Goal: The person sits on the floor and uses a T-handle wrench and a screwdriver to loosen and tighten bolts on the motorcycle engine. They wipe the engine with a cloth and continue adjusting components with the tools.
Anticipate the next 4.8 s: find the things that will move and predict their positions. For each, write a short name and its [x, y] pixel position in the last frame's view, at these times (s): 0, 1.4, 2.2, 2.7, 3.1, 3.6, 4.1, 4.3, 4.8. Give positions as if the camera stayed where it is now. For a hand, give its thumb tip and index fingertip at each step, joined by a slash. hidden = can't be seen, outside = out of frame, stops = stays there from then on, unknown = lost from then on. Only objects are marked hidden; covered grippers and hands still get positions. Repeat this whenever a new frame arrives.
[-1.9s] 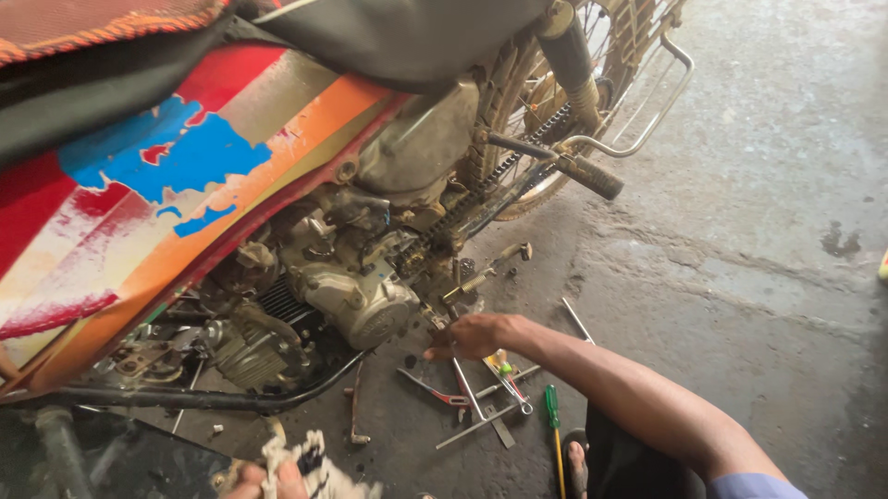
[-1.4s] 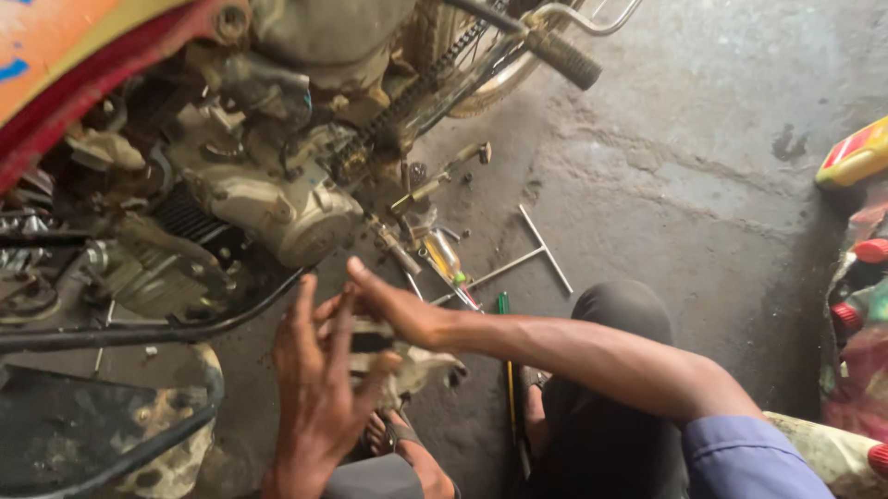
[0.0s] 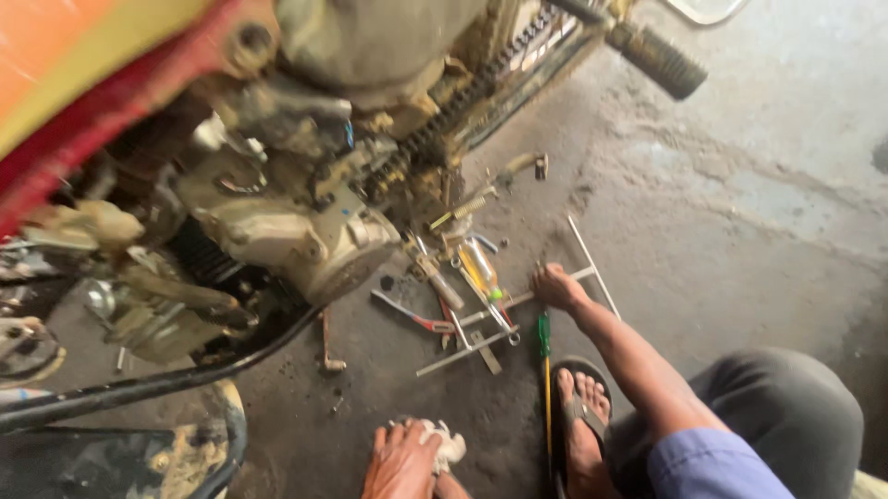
T-handle socket wrench: [534, 292] [480, 303] [467, 313] [469, 296] [500, 308] [492, 299] [490, 284] [552, 285] [598, 282]
striped off-white cloth rag: [438, 446] [494, 455] [519, 448] [519, 448] [519, 448] [519, 448] [519, 448] [506, 416] [505, 407]
left hand: [430, 472]/[436, 438] [479, 402]/[464, 375] [537, 444]/[529, 349] [529, 366]/[548, 335] [527, 367]/[548, 342] [531, 361]/[548, 342] [544, 401]/[507, 339] [526, 419]/[512, 380] [517, 389]/[517, 369]
right hand: [531, 277]/[536, 274] [505, 321]/[501, 279] [516, 342]/[504, 324] [496, 343]/[501, 338] [481, 364]/[494, 361] [476, 361]/[487, 360] [532, 330]/[527, 289] [609, 288]/[572, 298] [612, 295]/[585, 291]

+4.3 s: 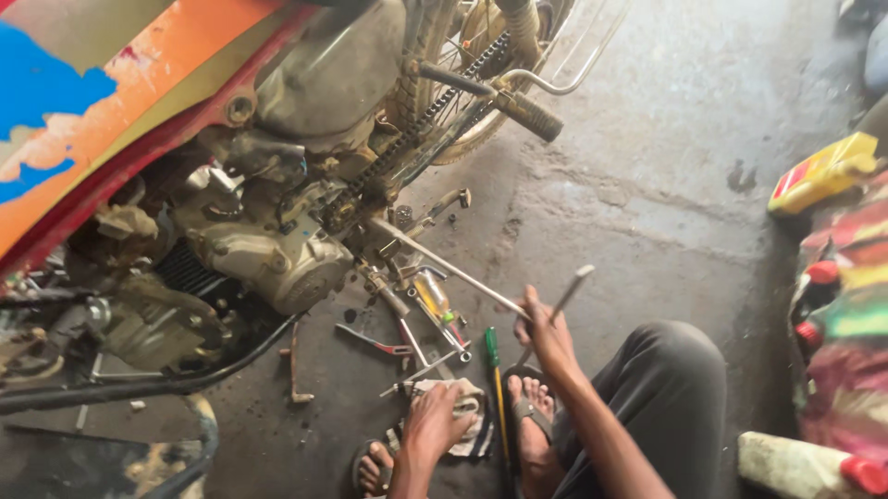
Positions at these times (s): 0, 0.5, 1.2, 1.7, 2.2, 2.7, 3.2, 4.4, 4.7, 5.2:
T-handle socket wrench: [475, 284] [526, 291] [486, 246] stops
long yellow screwdriver with green handle: [499, 399] [499, 399] [499, 399] [500, 377] [503, 366] [301, 421] [109, 437] [108, 399] [87, 409] [43, 433]
striped off-white cloth rag: [458, 416] [460, 413] [465, 427] [482, 416] [480, 418] [429, 429] stops
left hand: [477, 418]/[462, 386] [470, 397]/[469, 379] [432, 405]/[430, 404] [471, 418]/[458, 404] [468, 412]/[460, 413] [341, 378]/[333, 354] [242, 333]/[205, 308] [240, 322]/[190, 294] [231, 318]/[184, 296] [231, 311]/[182, 291]
right hand: [529, 291]/[504, 305] [545, 308]/[524, 308] [456, 409]/[465, 393] [495, 363]/[515, 353] [516, 300]/[510, 302] [459, 313]/[439, 332] [289, 452]/[280, 436] [298, 431]/[274, 419] [284, 442]/[264, 417] [265, 441]/[263, 427]

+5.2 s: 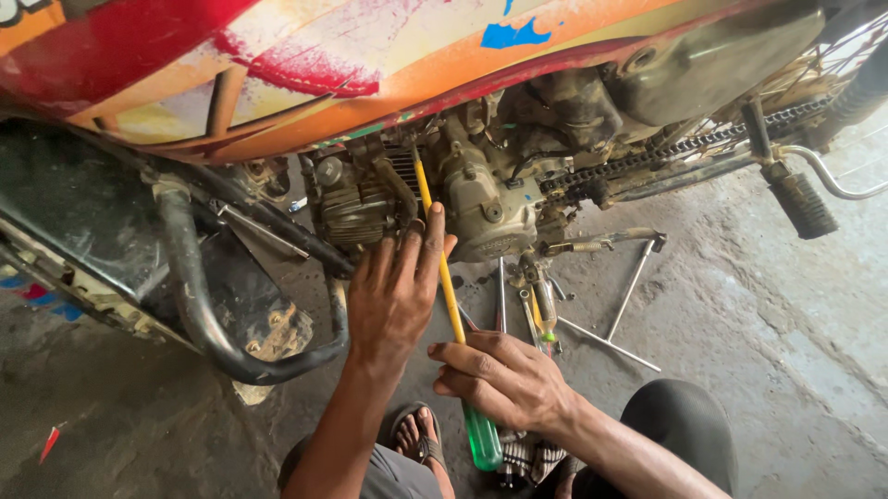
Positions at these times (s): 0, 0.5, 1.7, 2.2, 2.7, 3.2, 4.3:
right hand: [437, 381]/[453, 371] [459, 387]/[456, 375] [470, 379]/[452, 364] [460, 366]/[454, 361] [451, 370]/[455, 359] [465, 376]/[444, 363] [488, 378]/[455, 359]

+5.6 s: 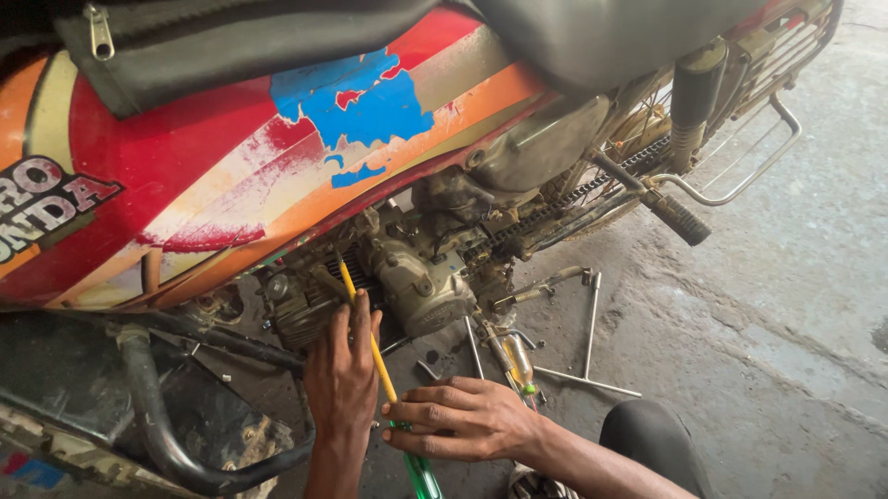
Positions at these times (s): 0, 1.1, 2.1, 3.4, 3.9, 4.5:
right hand: [414, 436]/[388, 434] [420, 443]/[395, 435] [399, 438]/[415, 426] [401, 437]/[409, 432] [399, 443]/[404, 429] [416, 440]/[401, 430]

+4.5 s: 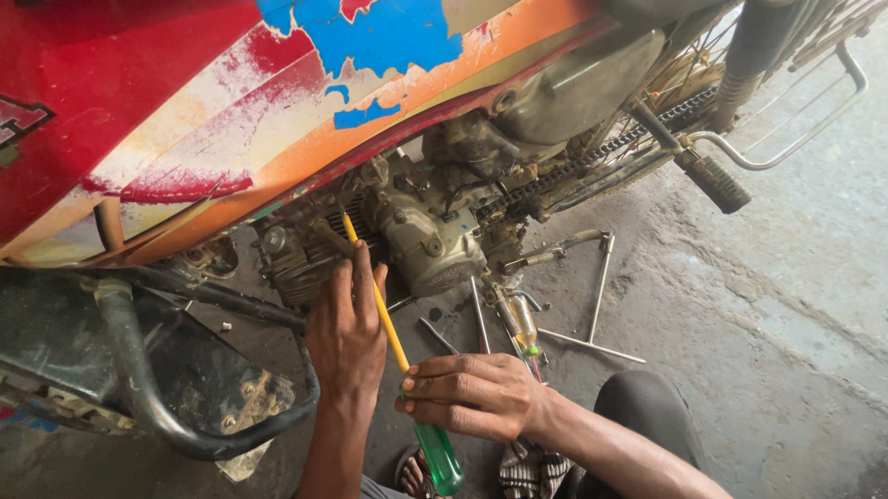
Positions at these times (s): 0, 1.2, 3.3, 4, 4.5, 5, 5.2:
long yellow screwdriver with green handle: [397, 348] [396, 349] [536, 246] [533, 251] [531, 251] [537, 253] [536, 256]
left hand: [384, 270]/[357, 243] [378, 228]/[361, 190] unknown
right hand: [423, 410]/[408, 401] [403, 407]/[419, 408] [570, 260]/[553, 260] [533, 272]/[544, 256] stops

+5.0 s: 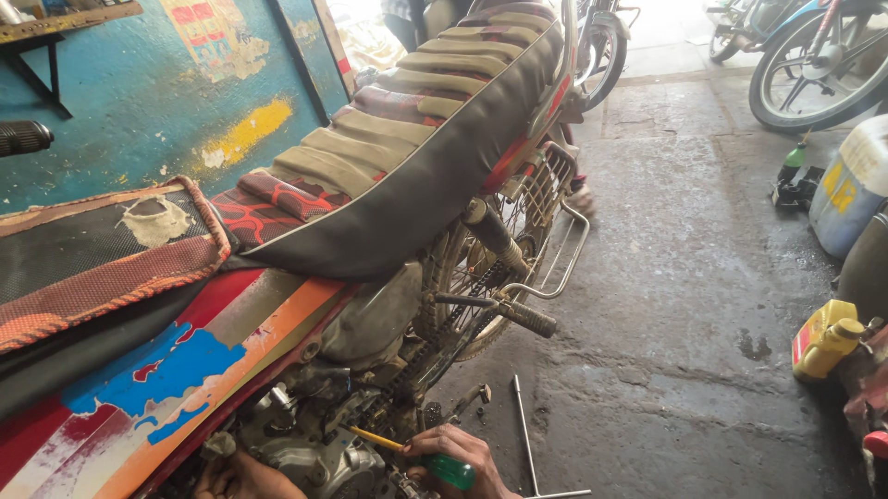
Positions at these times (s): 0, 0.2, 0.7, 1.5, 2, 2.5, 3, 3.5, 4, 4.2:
long yellow screwdriver with green handle: [404, 448] [403, 451] [414, 449] [413, 457] [422, 453] [423, 456] [461, 463] [471, 441] [528, 428] [554, 434]
left hand: [214, 441]/[208, 465] [220, 442]/[213, 465] [244, 446]/[231, 461] [246, 445]/[238, 456] [247, 444]/[238, 451] [243, 452]/[229, 459] [240, 458]/[215, 464] [231, 459]/[219, 474] outside outside
right hand: [406, 472]/[412, 450] [406, 473]/[410, 450] [425, 471]/[426, 451] [422, 477]/[422, 457] [429, 473]/[429, 452] [429, 480]/[430, 458] [481, 484]/[479, 460] [493, 451]/[494, 435] [575, 435]/[563, 424] [591, 430]/[585, 431]

